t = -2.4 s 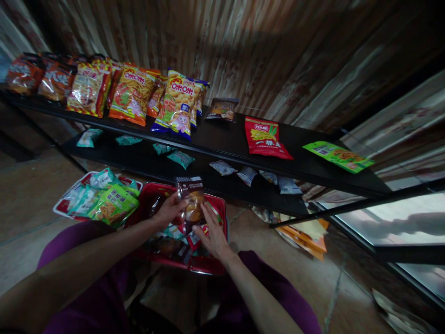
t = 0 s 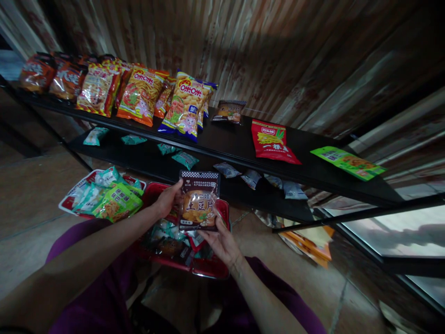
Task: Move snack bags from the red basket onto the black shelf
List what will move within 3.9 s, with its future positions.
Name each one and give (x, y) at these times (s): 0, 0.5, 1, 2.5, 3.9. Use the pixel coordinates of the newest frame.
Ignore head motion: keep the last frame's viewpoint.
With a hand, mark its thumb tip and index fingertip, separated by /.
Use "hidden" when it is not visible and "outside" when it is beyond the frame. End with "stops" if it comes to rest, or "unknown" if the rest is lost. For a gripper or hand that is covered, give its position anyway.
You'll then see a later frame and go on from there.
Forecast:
brown potato chip packet with checkered top: (198, 201) (200, 208) (205, 214) (204, 204) (201, 195)
left hand: (185, 182)/(187, 189) (191, 201)/(193, 203) (194, 204)/(197, 207) (194, 204)/(195, 207) (190, 201)/(191, 201)
right hand: (217, 217)/(213, 208) (225, 208)/(221, 204) (225, 204)/(225, 209) (219, 214)/(218, 207) (203, 220)/(203, 222)

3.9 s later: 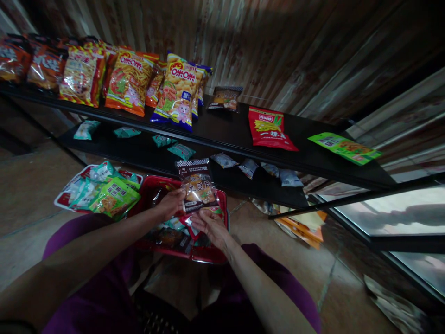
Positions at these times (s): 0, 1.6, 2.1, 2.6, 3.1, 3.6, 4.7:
brown potato chip packet with checkered top: (198, 186) (194, 193) (189, 209) (189, 207) (183, 208) (182, 209) (193, 198)
left hand: (187, 192)/(189, 192) (174, 182)/(173, 177) (178, 188)/(179, 190) unknown
right hand: (201, 210)/(200, 213) (213, 204)/(216, 206) (210, 210)/(212, 215) (213, 210)/(212, 215) (208, 211)/(205, 212) (206, 210)/(204, 213) (213, 208)/(212, 207)

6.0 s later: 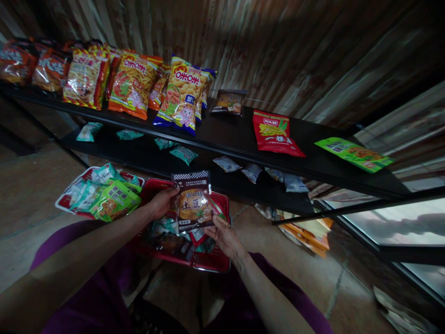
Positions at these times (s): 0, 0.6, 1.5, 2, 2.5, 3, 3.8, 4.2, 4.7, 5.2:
brown potato chip packet with checkered top: (193, 201) (194, 200) (197, 209) (195, 212) (193, 225) (196, 218) (253, 109) (240, 99) (235, 102) (233, 102)
left hand: (181, 190)/(182, 191) (185, 200)/(186, 195) (187, 203)/(187, 199) (183, 202)/(187, 202) (181, 215)/(186, 213) (182, 212)/(186, 210) (226, 116)/(225, 104) (221, 114)/(215, 98) (221, 116)/(218, 106) (221, 117)/(220, 107)
right hand: (212, 216)/(210, 217) (213, 216)/(209, 215) (213, 211)/(213, 214) (212, 215)/(211, 217) (214, 222)/(208, 224) (215, 228)/(208, 220) (276, 120)/(267, 122) (256, 105)/(251, 106) (250, 109)/(247, 111) (247, 109)/(243, 111)

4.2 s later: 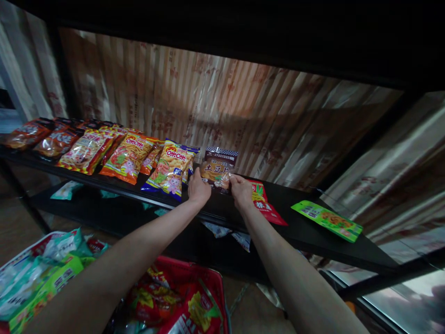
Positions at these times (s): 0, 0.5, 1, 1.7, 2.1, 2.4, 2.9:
left hand: (203, 182)/(198, 169) (203, 183)/(201, 173) (203, 183)/(202, 174) stops
right hand: (231, 176)/(228, 175) (227, 177)/(225, 177) (225, 176)/(223, 177) (225, 179)/(223, 181) (225, 179)/(223, 181) (224, 179)/(224, 180) (224, 182)/(223, 183)

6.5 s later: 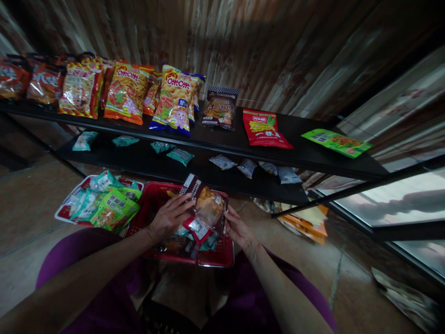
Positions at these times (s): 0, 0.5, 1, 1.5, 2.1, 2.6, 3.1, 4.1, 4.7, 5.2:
brown potato chip packet with checkered top: (204, 204) (200, 204) (194, 205) (191, 203) (191, 203) (191, 201) (189, 201) (188, 202) (197, 210) (202, 207)
left hand: (185, 218)/(193, 220) (177, 199)/(177, 197) (172, 193)/(173, 191) (168, 192)/(169, 190) (173, 193)/(175, 191) (183, 202)/(186, 200) (184, 204)/(187, 202) (186, 204)/(188, 203) (193, 215)/(196, 206) (194, 225)/(201, 214)
right hand: (223, 214)/(223, 205) (218, 219)/(222, 209) (219, 215)/(217, 214) (217, 210)/(213, 211) (216, 211)/(213, 212) (215, 209)/(212, 209) (205, 217)/(206, 217) (208, 214)/(213, 204) (198, 224)/(198, 205) (214, 212)/(202, 212)

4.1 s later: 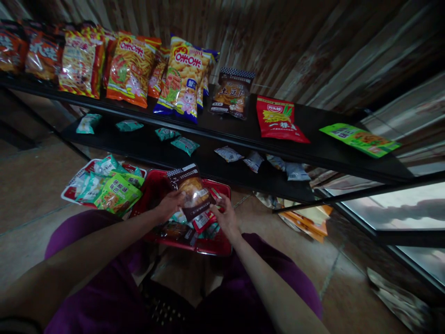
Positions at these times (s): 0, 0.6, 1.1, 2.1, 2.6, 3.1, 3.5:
brown potato chip packet with checkered top: (191, 192) (199, 201) (205, 198) (196, 198) (192, 199) (195, 195) (202, 190)
left hand: (189, 193)/(191, 193) (196, 205)/(198, 197) (196, 216)/(203, 205) (175, 178)/(177, 179) (176, 177)/(177, 179) (182, 179)/(183, 183) (193, 196)/(195, 193)
right hand: (211, 205)/(216, 195) (200, 214)/(201, 196) (217, 204)/(205, 203) (216, 208)/(206, 205) (208, 218)/(203, 207) (209, 215)/(206, 203) (211, 211)/(210, 201)

